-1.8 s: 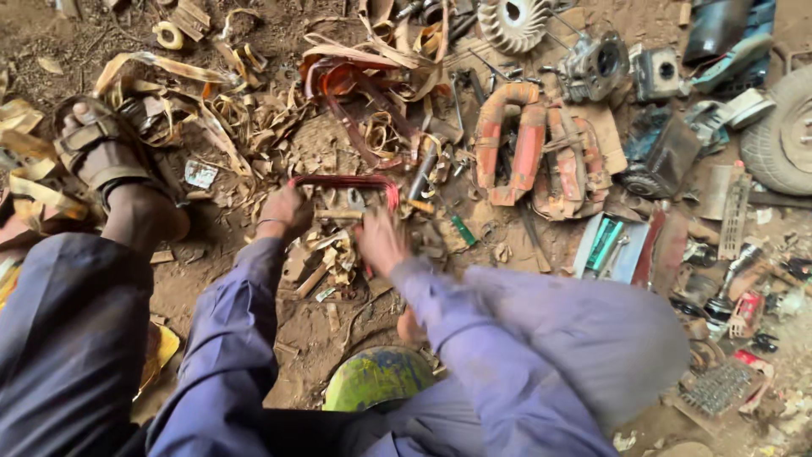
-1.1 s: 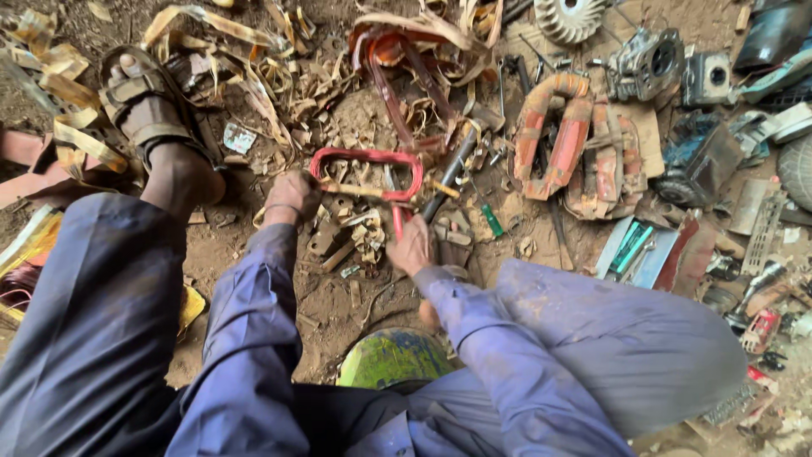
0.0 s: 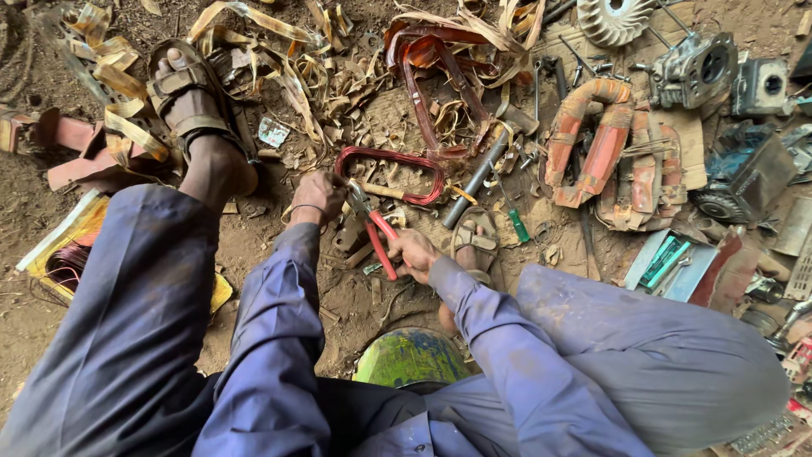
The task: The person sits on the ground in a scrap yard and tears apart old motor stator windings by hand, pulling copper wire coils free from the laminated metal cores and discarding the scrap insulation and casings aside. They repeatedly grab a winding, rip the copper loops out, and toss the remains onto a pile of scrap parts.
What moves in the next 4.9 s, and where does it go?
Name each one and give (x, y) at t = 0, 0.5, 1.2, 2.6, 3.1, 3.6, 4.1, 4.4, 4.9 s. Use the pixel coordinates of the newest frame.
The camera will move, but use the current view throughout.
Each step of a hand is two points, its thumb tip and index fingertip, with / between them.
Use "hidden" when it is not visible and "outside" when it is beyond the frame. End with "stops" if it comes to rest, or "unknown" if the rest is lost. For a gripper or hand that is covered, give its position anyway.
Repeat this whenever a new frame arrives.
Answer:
red copper wire coil with tan tape: (390, 176) (386, 176) (386, 176) (489, 224) (512, 214) (495, 142) (451, 247) (448, 262) (439, 257)
red-handled pliers: (376, 226) (368, 218) (371, 229) (404, 278) stops
left hand: (363, 179)/(354, 178) (371, 186)/(358, 187) (308, 190)/(287, 202) (494, 257)/(542, 110) (495, 187)/(514, 178) (489, 256)/(506, 239) (444, 216)/(417, 200) (434, 249)/(445, 239) (435, 242)/(418, 203)
right hand: (374, 244)/(359, 226) (362, 237)/(365, 231) (350, 237)/(357, 221) (474, 250)/(452, 246) (556, 232)/(528, 274) (463, 214)/(446, 198) (451, 268)/(419, 240) (436, 284)/(424, 258) (444, 308)/(446, 238)

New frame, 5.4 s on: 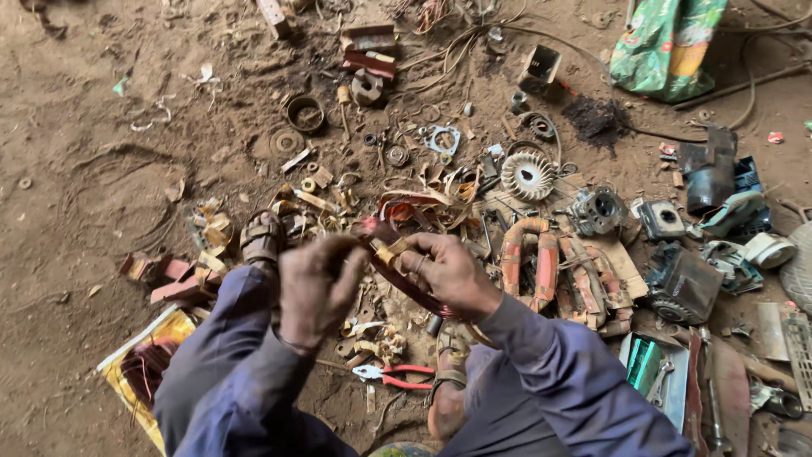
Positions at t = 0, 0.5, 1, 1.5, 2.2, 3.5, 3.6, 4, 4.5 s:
red copper wire coil with tan tape: (409, 270) (409, 245) (397, 277) (399, 276) (397, 261) (416, 266) (416, 265) (419, 258) (414, 254)
left hand: (363, 242)/(361, 236) (391, 270)/(392, 263) (395, 264)/(389, 254) (383, 275)/(395, 267) (393, 260)/(396, 258) (404, 263)/(398, 251) (390, 255)/(390, 254) (389, 272)/(391, 273) (387, 254)/(386, 250)
right hand: (399, 260)/(394, 264) (411, 247)/(405, 241) (392, 284)/(394, 287) (396, 286)/(396, 259) (404, 266)/(407, 250) (413, 269)/(403, 250) (416, 273)/(407, 250) (426, 263)/(417, 235) (417, 271)/(414, 256)

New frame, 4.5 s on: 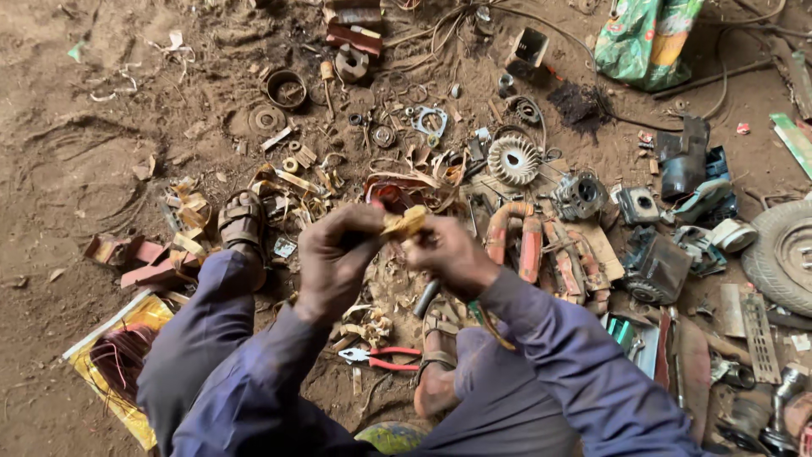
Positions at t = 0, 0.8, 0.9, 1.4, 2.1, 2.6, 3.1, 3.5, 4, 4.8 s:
red copper wire coil with tan tape: (409, 235) (389, 275) (388, 270) (395, 264) (409, 245) (391, 261) (399, 256) (394, 242) (409, 225) (397, 259)
left hand: (383, 234)/(382, 230) (386, 273)/(373, 258) (383, 262)/(380, 256) (403, 265)/(398, 255) (396, 241)/(393, 238) (397, 253)/(394, 246) (403, 244)/(394, 252) (415, 252)/(383, 226) (386, 250)/(388, 252) (394, 250)/(396, 249)
right hand: (410, 252)/(407, 237) (402, 286)/(394, 259) (395, 291)/(390, 254) (400, 274)/(393, 249) (417, 251)/(408, 226) (396, 277)/(403, 267) (403, 272)/(397, 249) (408, 241)/(397, 240) (427, 234)/(423, 215) (407, 278)/(395, 236)

